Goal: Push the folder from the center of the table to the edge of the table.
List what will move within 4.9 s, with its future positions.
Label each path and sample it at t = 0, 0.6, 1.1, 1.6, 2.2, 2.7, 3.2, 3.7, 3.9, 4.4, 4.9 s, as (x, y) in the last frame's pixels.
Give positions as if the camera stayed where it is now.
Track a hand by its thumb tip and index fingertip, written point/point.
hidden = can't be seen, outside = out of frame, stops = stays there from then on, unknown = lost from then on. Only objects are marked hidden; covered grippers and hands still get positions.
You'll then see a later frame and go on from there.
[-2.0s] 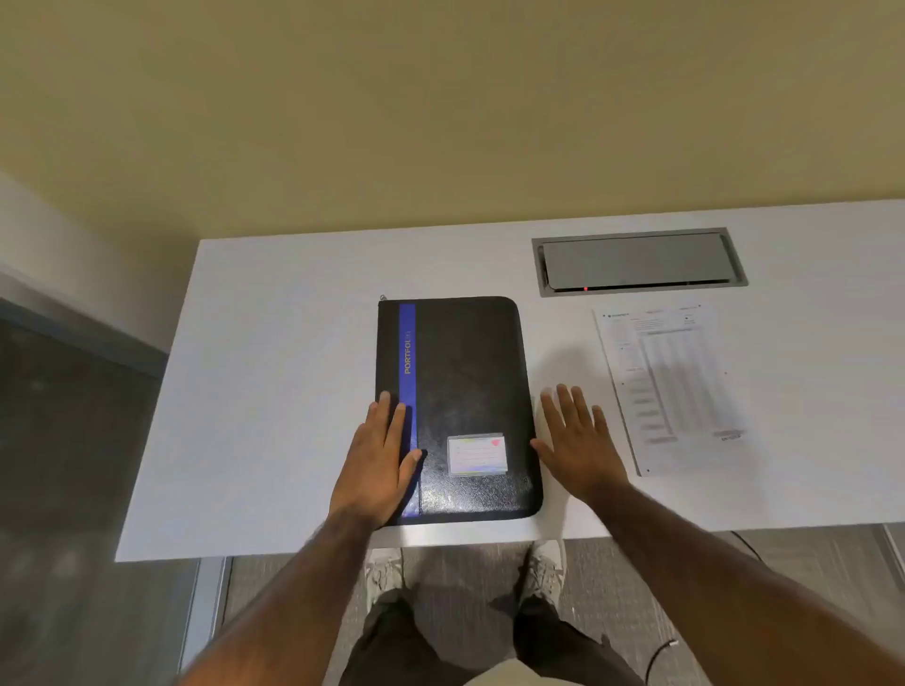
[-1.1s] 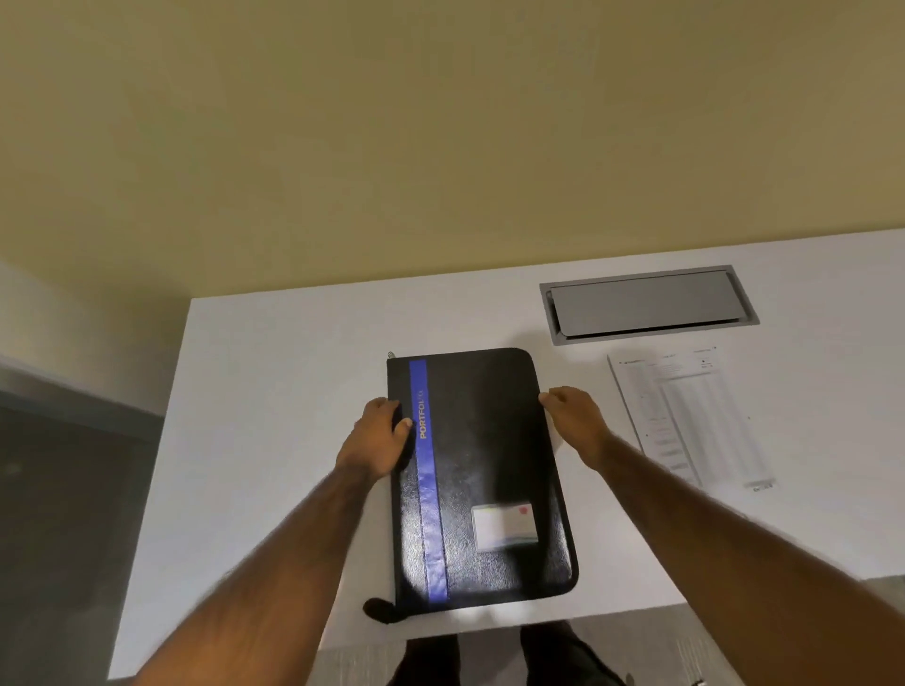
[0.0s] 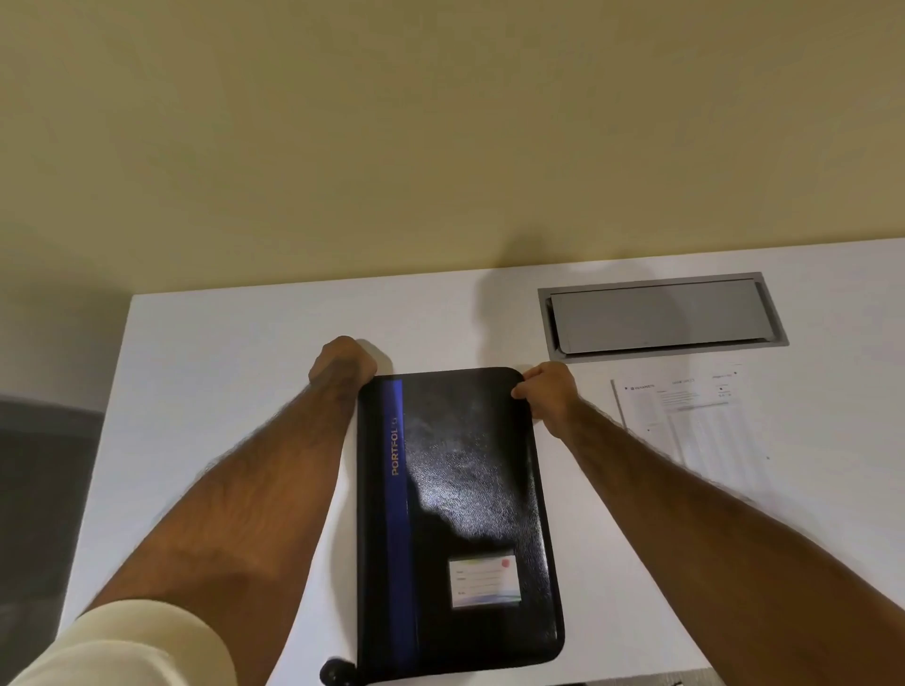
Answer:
left hand: (363, 371)/(350, 366) (371, 366)/(363, 355) (374, 361)/(363, 348) (423, 355)/(401, 343) (522, 359)/(512, 361) (496, 370)/(507, 369) (498, 366)/(506, 366) (496, 365)/(503, 364) (497, 365)/(504, 364) (486, 360)/(496, 360) (551, 513)/(569, 517)
right hand: (514, 394)/(520, 386) (515, 387)/(523, 384) (519, 389)/(521, 384) (524, 392)/(522, 384) (530, 374)/(526, 373) (527, 374)/(518, 369) (542, 388)/(537, 393) (558, 450)/(548, 446) (564, 476)/(552, 469) (572, 559)/(560, 532) (588, 586)/(578, 574)

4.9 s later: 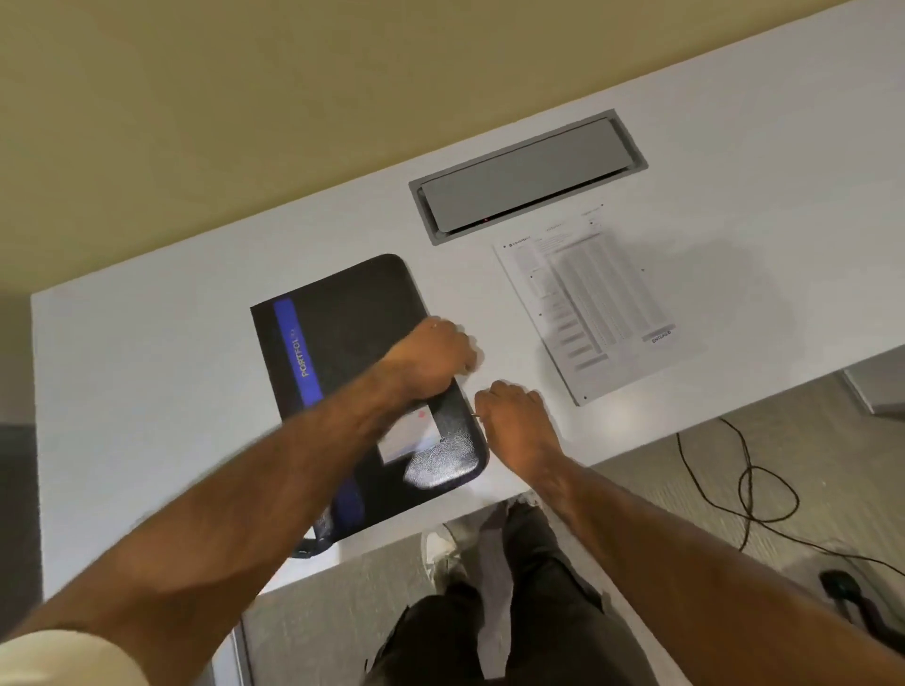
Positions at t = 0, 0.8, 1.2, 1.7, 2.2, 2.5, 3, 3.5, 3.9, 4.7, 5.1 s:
black zip portfolio folder: (365, 396) (362, 385) (365, 394) (365, 391) (363, 390) (362, 388) (364, 390) (360, 392) (360, 390) (333, 412) (281, 434)
left hand: (442, 364)/(465, 367) (440, 396)/(456, 392) (474, 489)/(481, 505) (502, 466)/(508, 474) (494, 454)/(512, 466) (489, 459)/(508, 460) (440, 503)/(455, 524) (345, 558)/(345, 564) (308, 583)/(311, 593) (376, 523)/(301, 474) (210, 555)/(135, 509)
right hand: (492, 417)/(484, 412) (506, 464)/(494, 462) (466, 423)/(466, 424) (465, 427)/(463, 425) (468, 427)/(464, 425) (467, 424)/(462, 422) (462, 420)/(461, 417) (466, 417)/(467, 420) (468, 423)/(466, 421) (370, 448)/(374, 450) (239, 491)/(246, 467)

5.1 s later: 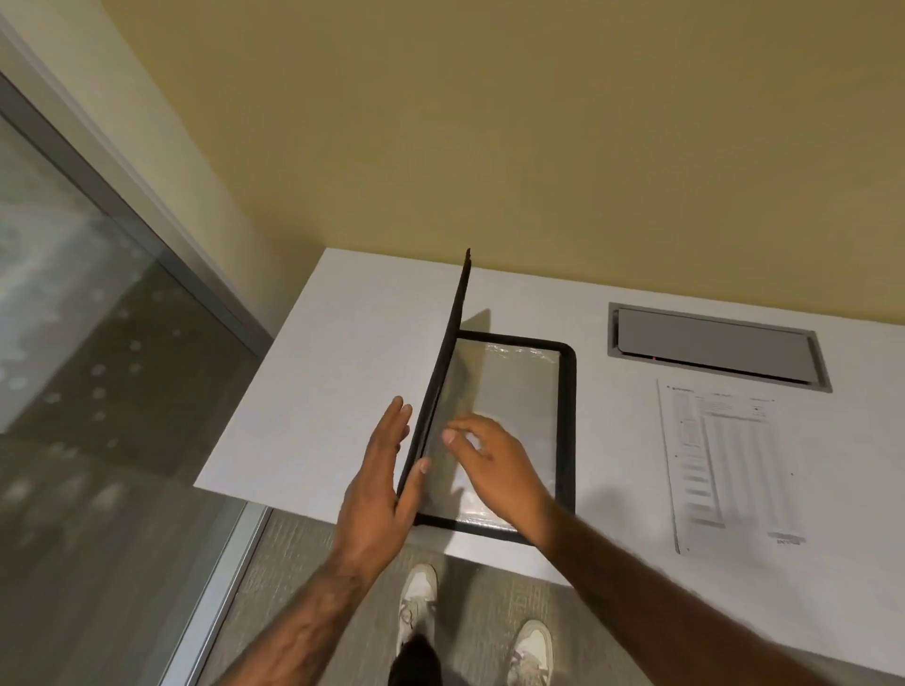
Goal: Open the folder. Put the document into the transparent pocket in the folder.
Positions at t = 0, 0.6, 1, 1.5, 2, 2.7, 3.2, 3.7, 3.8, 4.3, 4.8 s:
black zip portfolio folder: (474, 417) (429, 409) (429, 395) (424, 412) (421, 421) (414, 428) stops
left hand: (425, 458)/(402, 404) (331, 401)/(326, 366) (320, 358)/(332, 358) (302, 399)/(300, 361) (300, 420)/(281, 402) (362, 443)/(349, 411) (502, 438)/(493, 394) (698, 508)/(687, 444) (695, 514)/(688, 448) stops
right hand: (445, 434)/(444, 424) (527, 453)/(547, 439) (532, 443)/(542, 440) (534, 456)/(549, 433) (540, 464)/(549, 445) (513, 489)/(530, 443) (647, 467)/(660, 437) (766, 444)/(781, 410) (766, 441)/(777, 404) (760, 415)/(770, 392) (794, 462)/(785, 448)

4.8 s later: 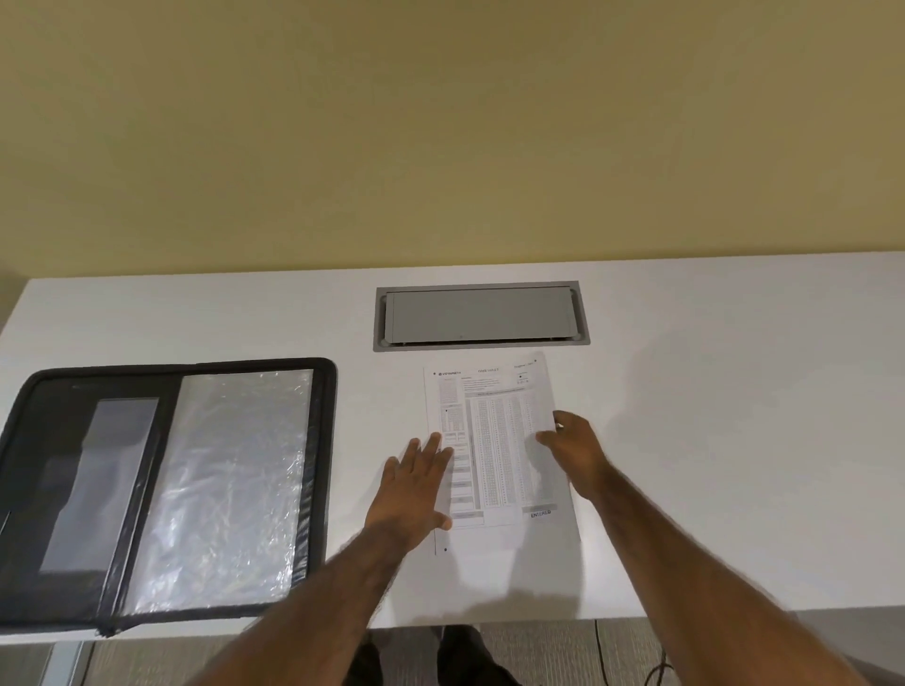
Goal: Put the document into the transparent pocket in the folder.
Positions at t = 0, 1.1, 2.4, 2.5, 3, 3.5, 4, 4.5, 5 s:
printed white paper document: (496, 451) (509, 393) (511, 403) (509, 405) (515, 405) (515, 407) (370, 378) (307, 323) (244, 282)
left hand: (448, 516)/(443, 442) (466, 393)/(465, 370) (468, 393)/(465, 377) (468, 397)/(463, 381) (472, 400)/(467, 382) (474, 396)/(471, 377) (299, 345)/(302, 330) (208, 407)/(208, 374) (197, 384)/(203, 392)
right hand: (537, 436)/(534, 420) (558, 405)/(552, 374) (552, 401)/(554, 377) (552, 405)/(553, 379) (560, 406)/(559, 381) (564, 414)/(560, 385) (433, 382)/(427, 361) (352, 322)/(344, 317) (291, 286)/(286, 277)

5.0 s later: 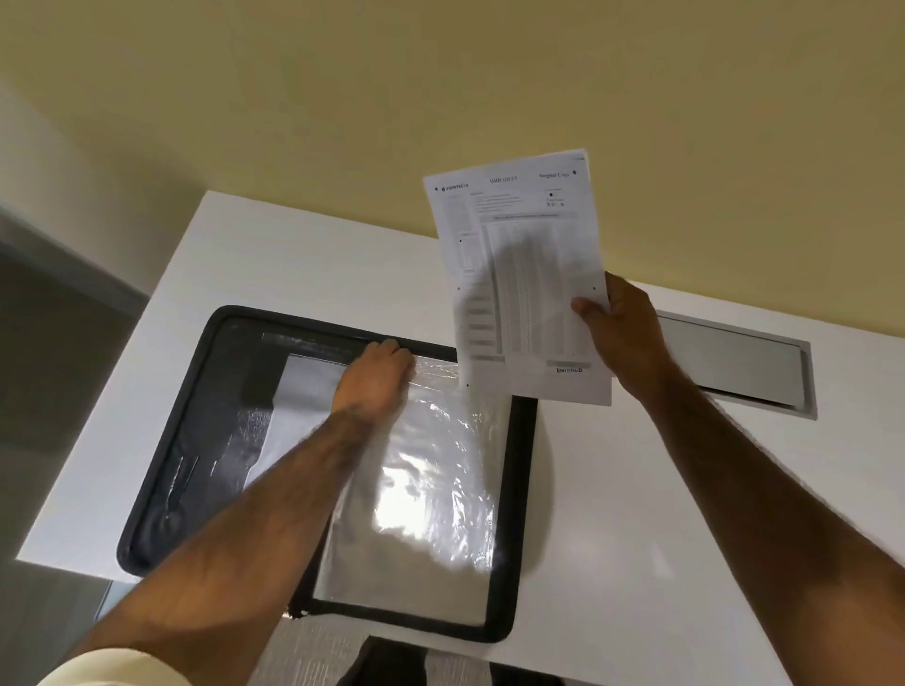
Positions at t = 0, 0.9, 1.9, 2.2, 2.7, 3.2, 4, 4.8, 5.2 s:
printed white paper document: (523, 280) (419, 269) (429, 277) (438, 282) (448, 290) (452, 293) (453, 309) (457, 292) (462, 293)
left hand: (406, 367)/(407, 375) (419, 368)/(423, 374) (482, 390)/(482, 400) (487, 387)/(487, 393) (496, 379)/(492, 384) (495, 367)/(502, 378) (500, 375)/(502, 380) (477, 363)/(488, 362) (496, 395)/(495, 390)
right hand: (579, 300)/(572, 286) (467, 265)/(460, 259) (473, 288)/(470, 275) (481, 295)/(476, 284) (497, 303)/(491, 293) (496, 306)/(492, 299) (483, 319)/(485, 319) (494, 315)/(496, 319) (496, 316)/(498, 320)

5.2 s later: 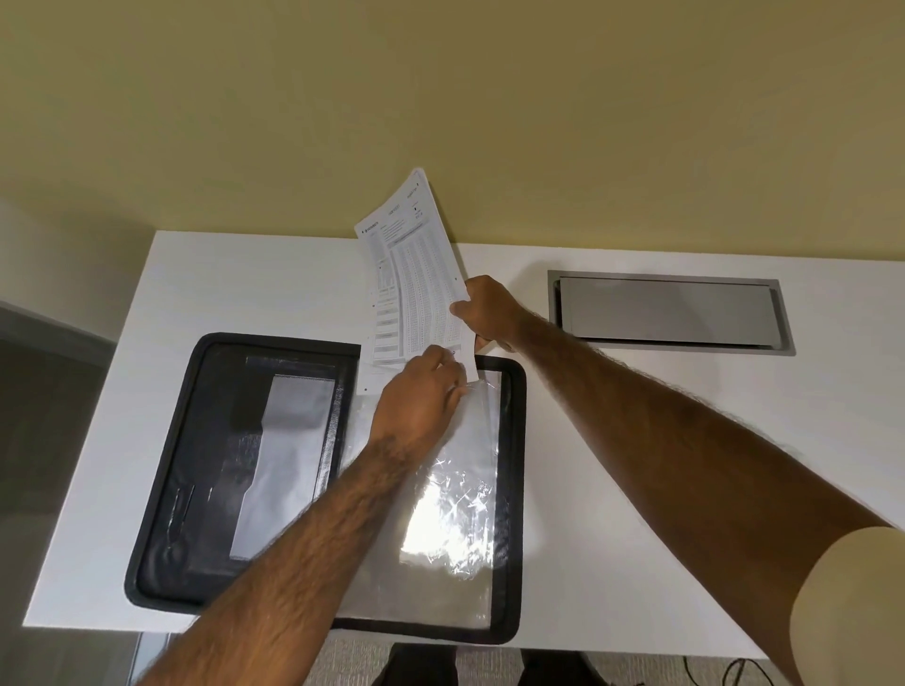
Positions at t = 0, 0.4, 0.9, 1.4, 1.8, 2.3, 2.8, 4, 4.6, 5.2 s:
printed white paper document: (417, 290) (415, 291) (421, 317) (431, 349) (433, 346) (423, 385) (429, 430) (424, 493) stops
left hand: (464, 385)/(463, 380) (474, 374)/(474, 379) (472, 349)/(471, 358) (484, 382)/(488, 391) (482, 378)/(486, 386) (487, 365)/(487, 363) (443, 364)/(436, 366) (420, 386)/(407, 357) (411, 502)/(373, 456) (345, 578)/(313, 532)
right hand: (454, 307)/(457, 310) (456, 308)/(459, 315) (460, 341)/(466, 339) (470, 360)/(482, 366) (490, 285)/(485, 250) (485, 322)/(464, 300) (484, 345)/(467, 340) (471, 366)/(473, 379) (443, 510)/(468, 453) (476, 530)/(491, 469)

